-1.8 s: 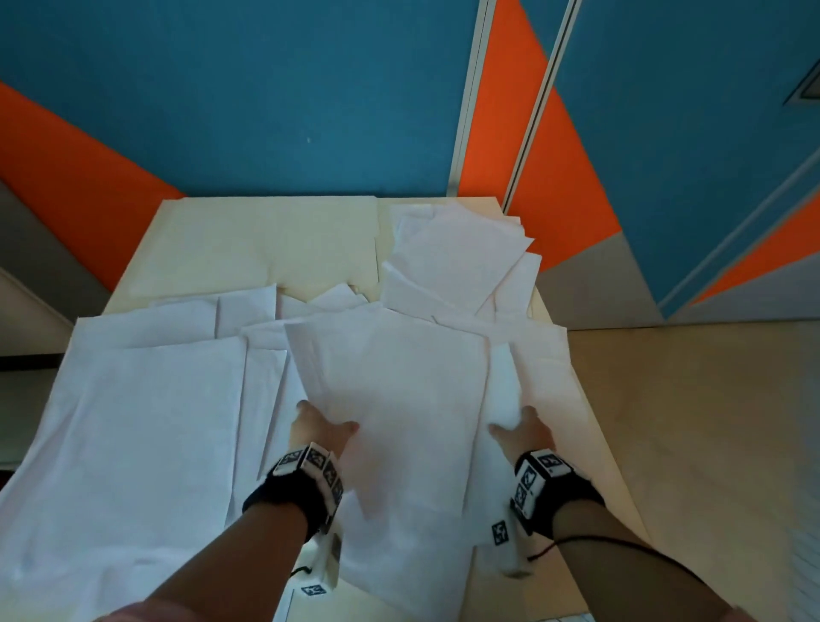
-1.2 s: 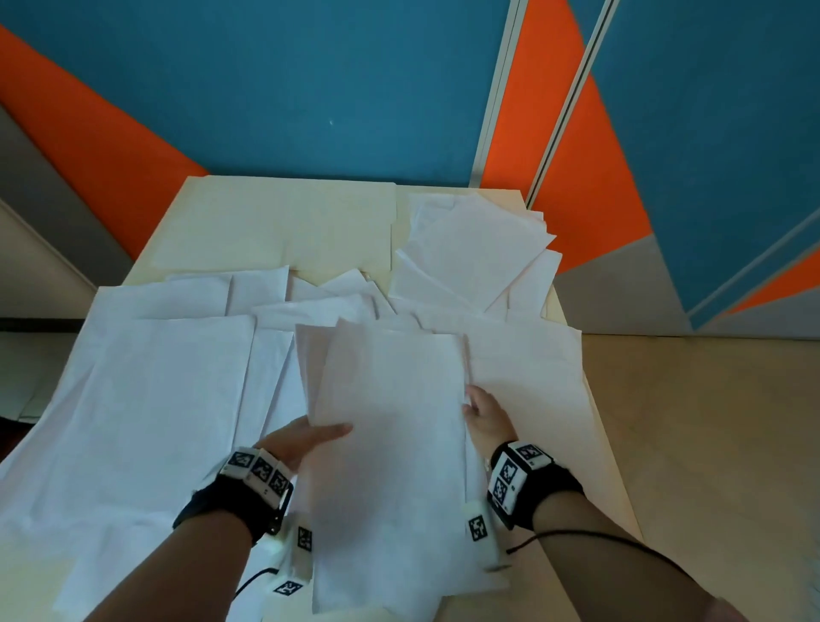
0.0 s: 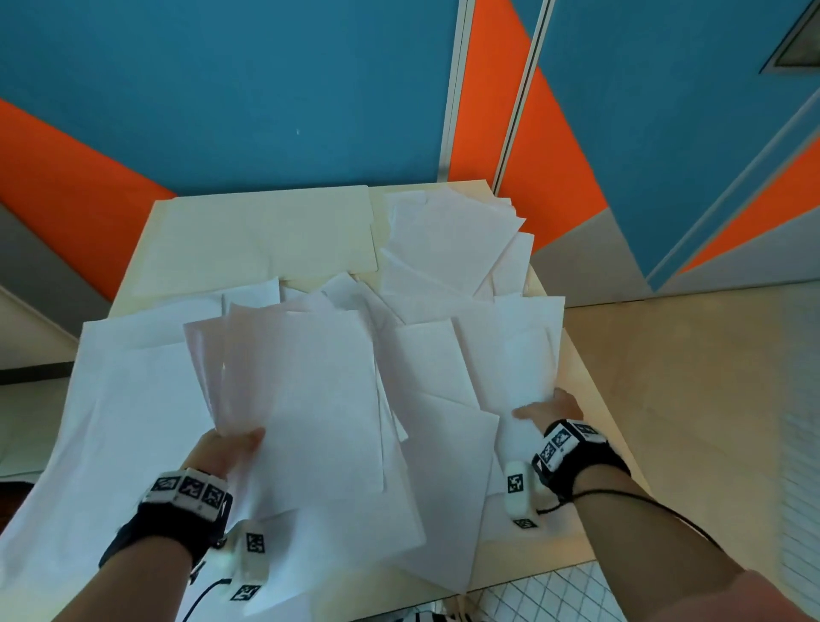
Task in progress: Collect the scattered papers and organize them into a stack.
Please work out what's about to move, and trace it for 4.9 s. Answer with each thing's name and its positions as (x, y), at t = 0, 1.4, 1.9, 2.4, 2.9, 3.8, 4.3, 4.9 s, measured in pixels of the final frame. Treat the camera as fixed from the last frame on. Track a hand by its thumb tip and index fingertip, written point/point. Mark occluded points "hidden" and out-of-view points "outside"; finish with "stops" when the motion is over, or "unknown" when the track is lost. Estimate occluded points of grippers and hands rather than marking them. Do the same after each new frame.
stack of white papers: (305, 417) (311, 405) (333, 421) (265, 414) (218, 435) (246, 432) (304, 419) (362, 406)
bunch of white sheets: (528, 359) (393, 377) hidden hidden hidden hidden hidden hidden
bunch of white sheets: (448, 475) (448, 475) (448, 475) (448, 475) (384, 421) (442, 366) (409, 346) hidden
left hand: (263, 432)/(242, 438) (283, 401)/(276, 404) (293, 399)/(284, 413) (201, 409)/(190, 412) (145, 440)/(141, 434) (180, 443)/(175, 445) (248, 400)/(248, 396) (306, 394)/(305, 399)
right hand: (511, 416)/(544, 402) (446, 346)/(453, 328) (356, 405)/(370, 386) (436, 419)/(443, 405) (397, 430)/(417, 402) (485, 350)/(482, 329) (434, 351)/(427, 326) (381, 402)/(395, 387)

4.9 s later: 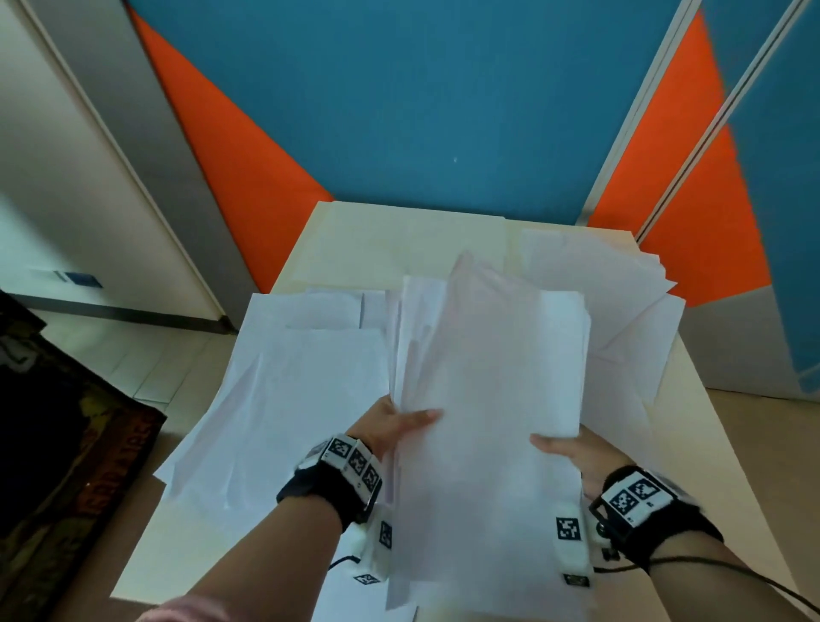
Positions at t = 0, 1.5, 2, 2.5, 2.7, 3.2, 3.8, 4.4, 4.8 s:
stack of white papers: (489, 436) (556, 431) (597, 382) (484, 435) (476, 413) (473, 401) (515, 418) (528, 401) (564, 405)
bunch of white sheets: (307, 398) (337, 400) (424, 382) hidden hidden hidden hidden hidden hidden
bunch of white sheets: hidden hidden (267, 397) (267, 397) (267, 397) (267, 397) (295, 429) (306, 367) (351, 363)
left hand: (446, 410)/(433, 412) (285, 370)/(270, 366) (363, 354)/(350, 354) (431, 398)/(420, 378) (425, 417)/(426, 383) (436, 392)/(434, 375) (273, 428)/(212, 410) (274, 370)/(270, 376) (324, 370)/(313, 359)
right hand: (520, 439)/(521, 426) (586, 439)/(590, 426) (567, 413)/(576, 400) (610, 363)/(547, 378) (563, 409)/(546, 385) (540, 402)/(527, 379) (570, 398)/(580, 390) (594, 395)/(602, 382) (628, 407)/(640, 398)

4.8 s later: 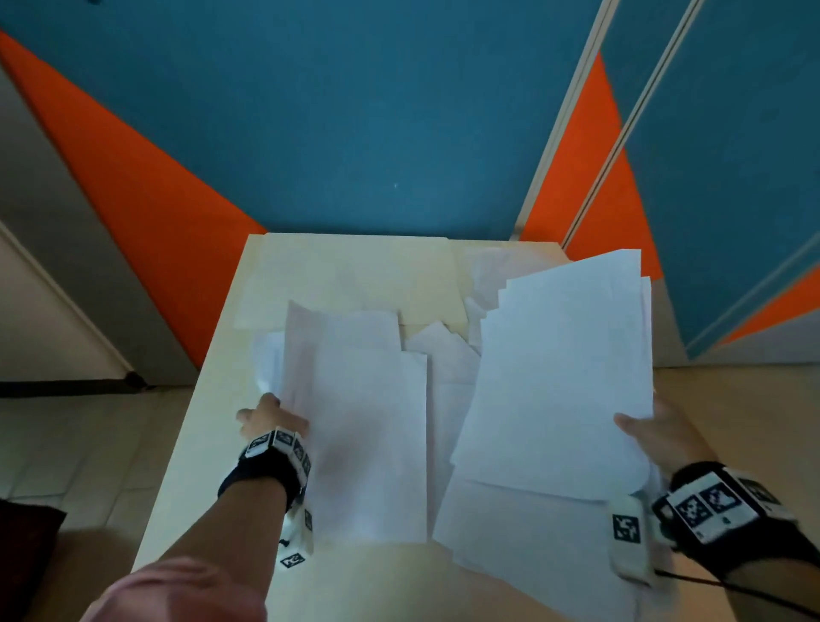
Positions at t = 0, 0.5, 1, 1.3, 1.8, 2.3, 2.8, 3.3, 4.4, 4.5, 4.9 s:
stack of white papers: (553, 423) (548, 422) (457, 425) (446, 432) (359, 435) (277, 467) (220, 498) (200, 503) (288, 429) (323, 437) (429, 444)
bunch of white sheets: (356, 430) (354, 403) hidden hidden hidden hidden hidden hidden hidden hidden hidden
bunch of white sheets: (448, 385) (448, 385) (448, 385) (448, 385) (448, 385) (550, 463) (472, 467) (450, 423) (491, 434) (478, 437) hidden
left hand: (295, 430)/(278, 418) (281, 390)/(275, 391) (399, 399)/(396, 396) (387, 402)/(388, 406) (318, 437)/(300, 444) (238, 486)/(232, 491) (176, 537)/(188, 547) (160, 534)/(165, 541) (266, 440)/(240, 449) (298, 441)/(277, 444) (321, 403)/(364, 413)
right hand: (615, 417)/(618, 405) (607, 417)/(604, 399) (529, 423)/(513, 400) (536, 374)/(503, 386) (521, 425)/(524, 417) (532, 444)/(537, 422) (456, 424)/(451, 416) (476, 417)/(521, 385) (490, 322)/(488, 306) (487, 325)/(486, 313) (486, 419)/(468, 388)

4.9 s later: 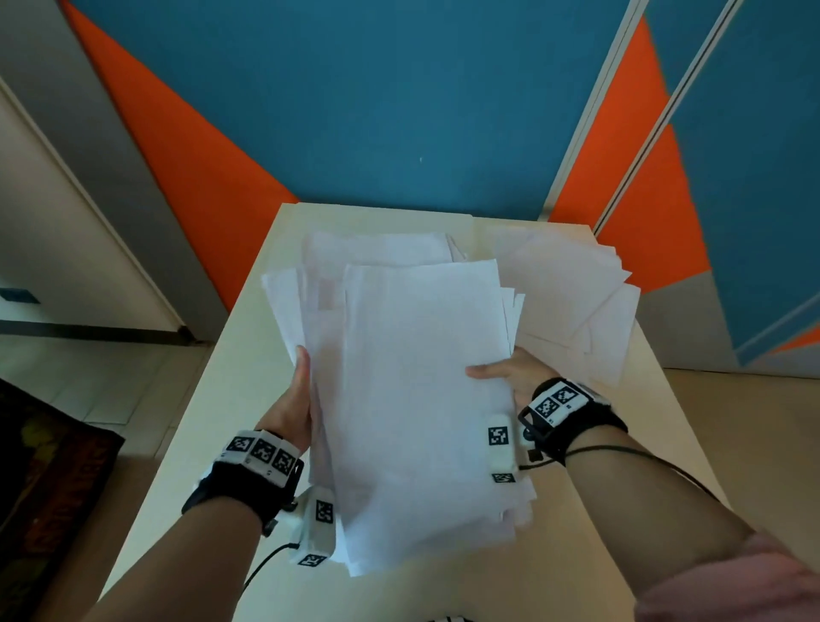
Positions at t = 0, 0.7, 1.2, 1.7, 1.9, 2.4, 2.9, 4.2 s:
stack of white papers: (410, 398) (380, 360) (388, 344) (396, 337) (386, 341) (361, 359) (378, 355) (343, 373)
bunch of white sheets: (557, 282) (557, 282) (578, 270) (578, 263) (562, 269) (582, 271) (507, 294) hidden
bunch of white sheets: hidden (550, 380) (569, 385) (569, 385) (569, 385) (569, 385) (569, 385) (498, 392)
left hand: (314, 349)/(355, 364) (340, 372)/(338, 374) (353, 348)/(350, 347) (364, 344)/(358, 339) (353, 346)/(352, 344) (336, 360)/(323, 365) (357, 359)/(347, 359) (311, 387)/(298, 390)
right hand: (459, 376)/(458, 353) (579, 360)/(584, 366) (562, 316)/(601, 324) (573, 329)/(574, 332) (573, 327)/(581, 326) (601, 326)/(609, 320) (544, 343)/(539, 335) (540, 412)/(540, 398)

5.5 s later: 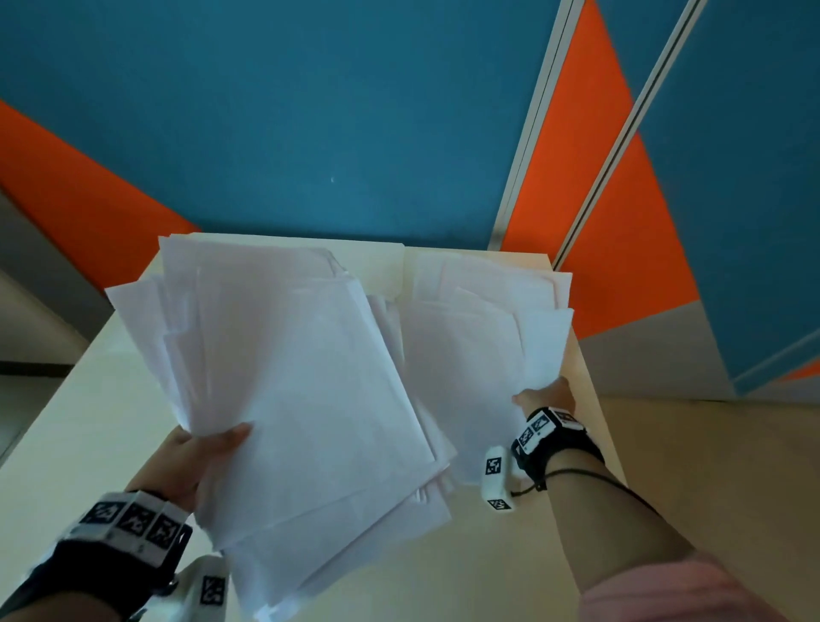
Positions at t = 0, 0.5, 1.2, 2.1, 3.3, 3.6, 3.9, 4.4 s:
stack of white papers: (301, 410) (273, 433) (209, 442) (262, 474) (293, 440) (286, 450) (262, 461) (200, 486)
bunch of white sheets: (480, 365) (476, 383) (495, 311) hidden hidden hidden hidden hidden
single white sheet: hidden hidden hidden (463, 339) (479, 431) (467, 454) (452, 427) (291, 510)
left hand: (246, 432)/(256, 430) (216, 454)/(217, 448) (141, 466)/(148, 446) (107, 457)/(198, 441) (239, 429)/(233, 422) (223, 441)/(225, 432) (201, 459)/(198, 449) (188, 470)/(184, 467)
right hand: (519, 403)/(554, 389) (529, 425)/(527, 419) (526, 386)/(521, 376) (378, 450)/(374, 419) (493, 418)/(557, 391) (484, 445)/(536, 422) (498, 394)/(504, 382) (380, 427)/(403, 370)

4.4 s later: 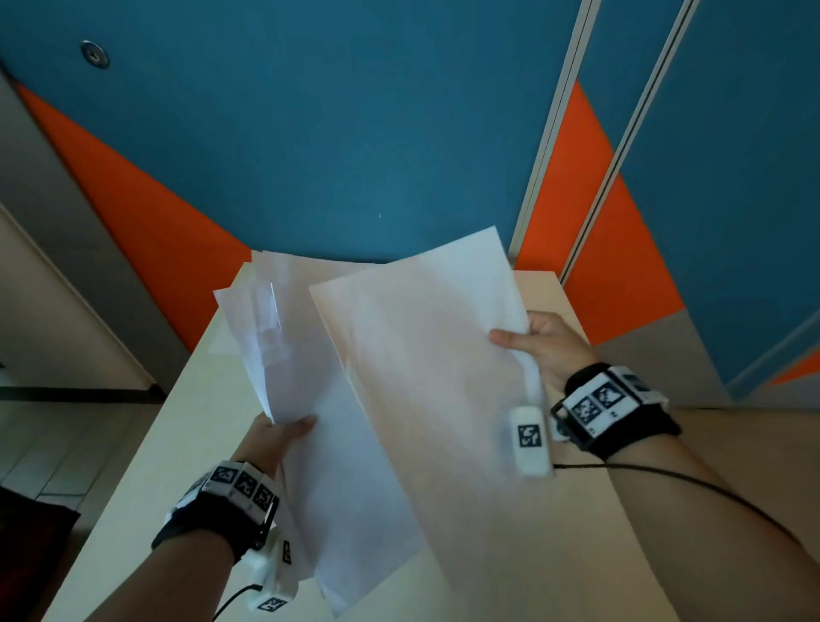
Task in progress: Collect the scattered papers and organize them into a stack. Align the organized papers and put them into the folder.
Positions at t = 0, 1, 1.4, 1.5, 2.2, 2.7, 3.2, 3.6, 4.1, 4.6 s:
stack of white papers: (327, 430) (382, 313) (406, 361) (401, 346) (402, 364) (404, 360) (405, 377) (401, 382) (402, 366) (402, 385)
left hand: (320, 416)/(313, 417) (352, 414)/(345, 360) (350, 404)/(341, 360) (346, 392)/(336, 354) (347, 393)/(340, 350) (347, 379)/(342, 346) (348, 382)/(327, 337) (344, 384)/(332, 339) (347, 369)/(345, 353) (289, 268)/(288, 266)
right hand: (493, 339)/(482, 329) (451, 361)/(472, 331) (449, 407)/(465, 369) (448, 393)/(467, 356) (450, 397)/(456, 361) (445, 388)/(463, 371) (522, 306)/(505, 306) (495, 323)/(490, 318) (457, 375)/(467, 365) (454, 387)/(467, 356)

